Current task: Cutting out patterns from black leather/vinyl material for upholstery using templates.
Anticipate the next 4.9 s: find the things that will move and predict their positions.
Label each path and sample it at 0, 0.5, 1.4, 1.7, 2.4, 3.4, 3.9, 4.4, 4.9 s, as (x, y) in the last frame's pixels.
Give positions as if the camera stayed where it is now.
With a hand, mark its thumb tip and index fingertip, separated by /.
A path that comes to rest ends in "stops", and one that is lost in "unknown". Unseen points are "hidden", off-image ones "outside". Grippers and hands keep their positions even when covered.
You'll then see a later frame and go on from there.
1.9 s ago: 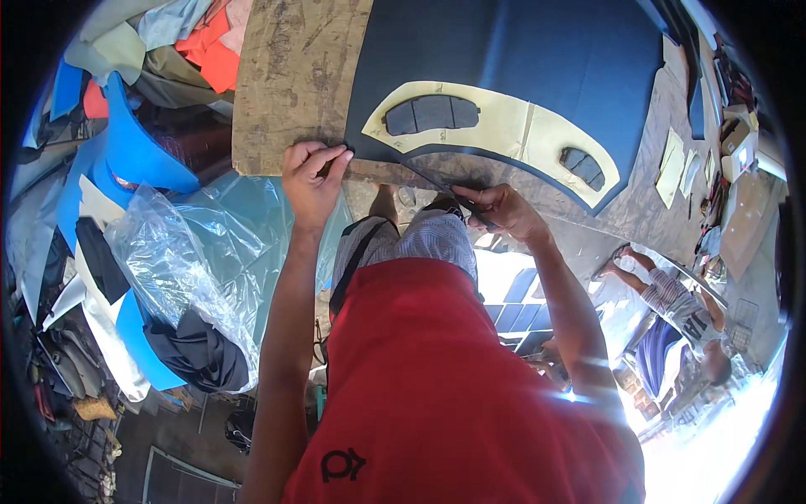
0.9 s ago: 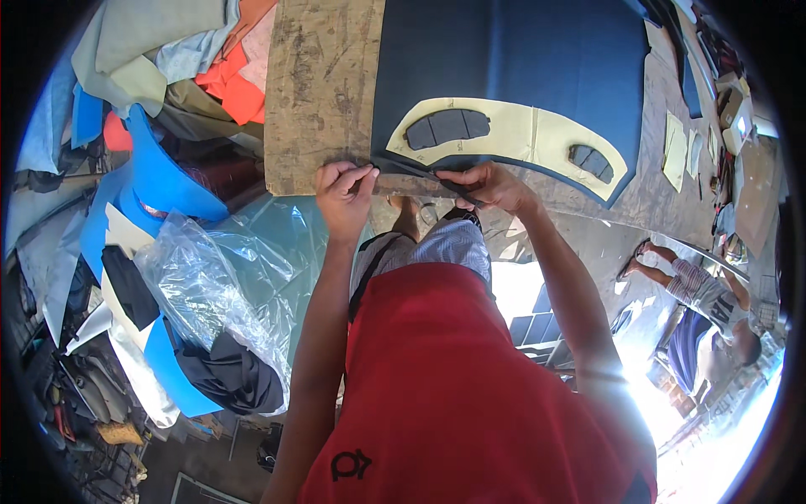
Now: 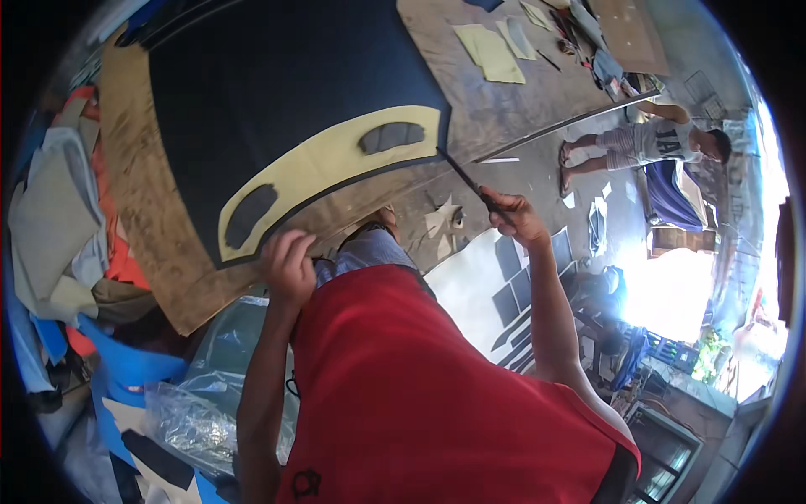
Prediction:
large black-handled scissors: (479, 192) (487, 140) (472, 126) (464, 118) (444, 107) (408, 101) (387, 104) (366, 110) (345, 116)
left hand: (306, 256)/(315, 239) (443, 157)/(437, 142) (443, 167)/(436, 151) (447, 171)/(439, 152) (449, 167)/(441, 152) (453, 163)/(444, 152) (454, 165)/(446, 151) (438, 180)/(444, 156) (357, 221)/(352, 196)
right hand: (493, 220)/(481, 192) (508, 154)/(490, 141) (493, 139)/(472, 125) (489, 130)/(466, 117) (465, 112)/(441, 103) (437, 105)/(410, 100) (417, 106)/(388, 103) (394, 109)/(366, 108) (381, 109)/(352, 111)

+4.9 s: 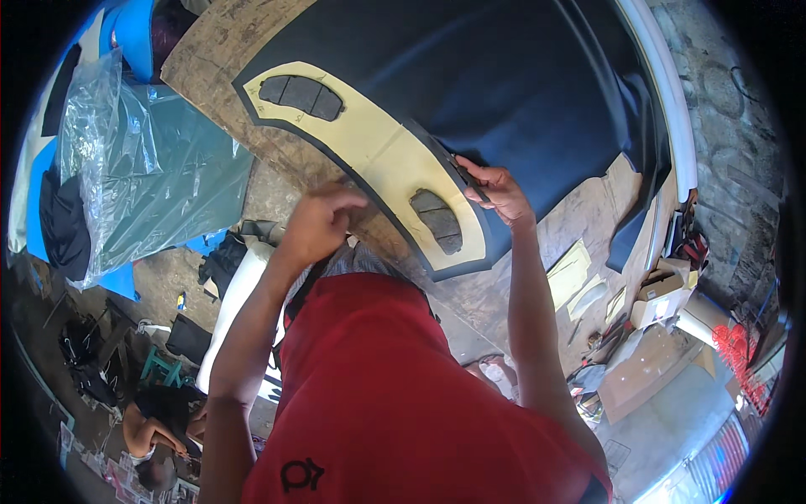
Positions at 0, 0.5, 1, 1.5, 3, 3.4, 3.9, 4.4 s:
large black-handled scissors: (452, 160) (441, 146) (431, 135) (411, 116) (373, 59) (357, 49) (350, 49) (331, 47)
left hand: (337, 219)/(362, 203) (245, 127)/(247, 101) (247, 63)/(238, 37) (249, 76)/(239, 42) unknown
right hand: (471, 198)/(460, 166) (455, 180)/(446, 146) (444, 167)/(434, 137) (427, 151)/(418, 120) (400, 74)/(374, 56) (393, 59)/(361, 48) (387, 56)/(355, 48) (370, 48)/(335, 44)

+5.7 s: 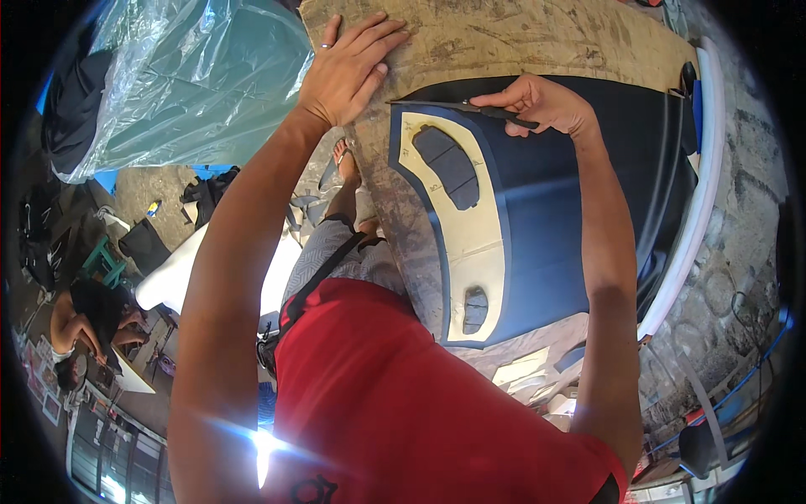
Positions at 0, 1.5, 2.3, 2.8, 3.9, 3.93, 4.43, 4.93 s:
large black-handled scissors: (469, 107) (594, 280) (476, 362) (488, 346) (506, 275) (505, 274) (509, 278) (508, 269)
left hand: (384, 62)/(407, 34) (397, 69)/(403, 30) (468, 311)/(487, 300) (470, 316)/(487, 300) (476, 267)/(489, 250) (475, 268)/(489, 250) unknown
right hand: (511, 133)/(474, 105) (557, 311)/(563, 262) (459, 380)/(473, 362) (479, 364)/(490, 343) (501, 304)/(505, 278) (501, 304)/(506, 278) (504, 310)/(509, 279) (501, 302)/(507, 273)

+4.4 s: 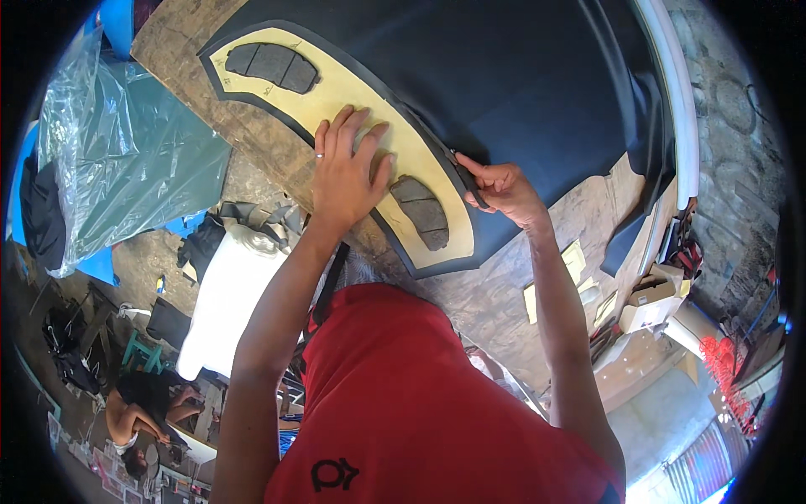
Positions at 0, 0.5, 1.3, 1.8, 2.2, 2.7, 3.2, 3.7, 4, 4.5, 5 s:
large black-handled scissors: (452, 156) (440, 144) (424, 126) (415, 115) (402, 101) (389, 90) (382, 82) (375, 74) (370, 70) (500, 79) (512, 294)
thin leather sliver: hidden hidden (414, 102) (414, 102) (414, 102) (414, 102) (414, 102) (414, 102) (414, 102) (414, 102) (338, 43)
right hand: (469, 199)/(453, 159) (456, 189)/(444, 151) unknown

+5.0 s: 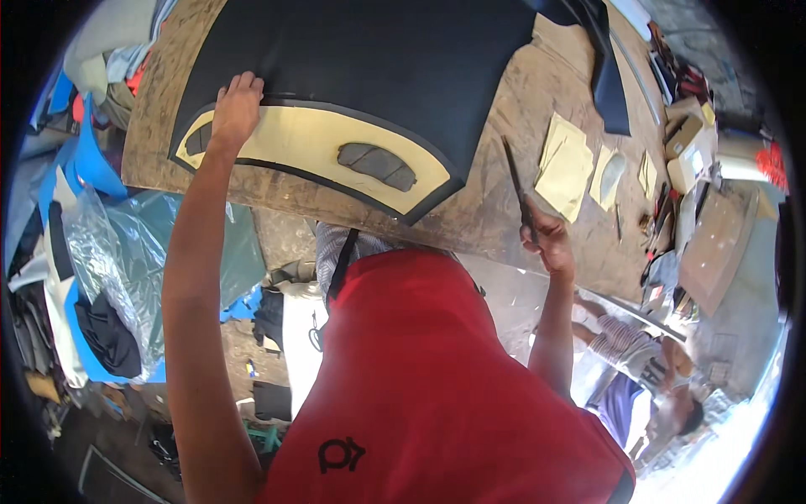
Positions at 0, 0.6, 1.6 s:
dark grey brake pad weight: (377, 165) (377, 165) (238, 130)
left hand: (255, 94)/(256, 89) (293, 235)/(291, 224) (229, 153)/(229, 124)
right hand: (524, 230)/(524, 196) (517, 242)/(520, 214) (515, 222)/(520, 205)

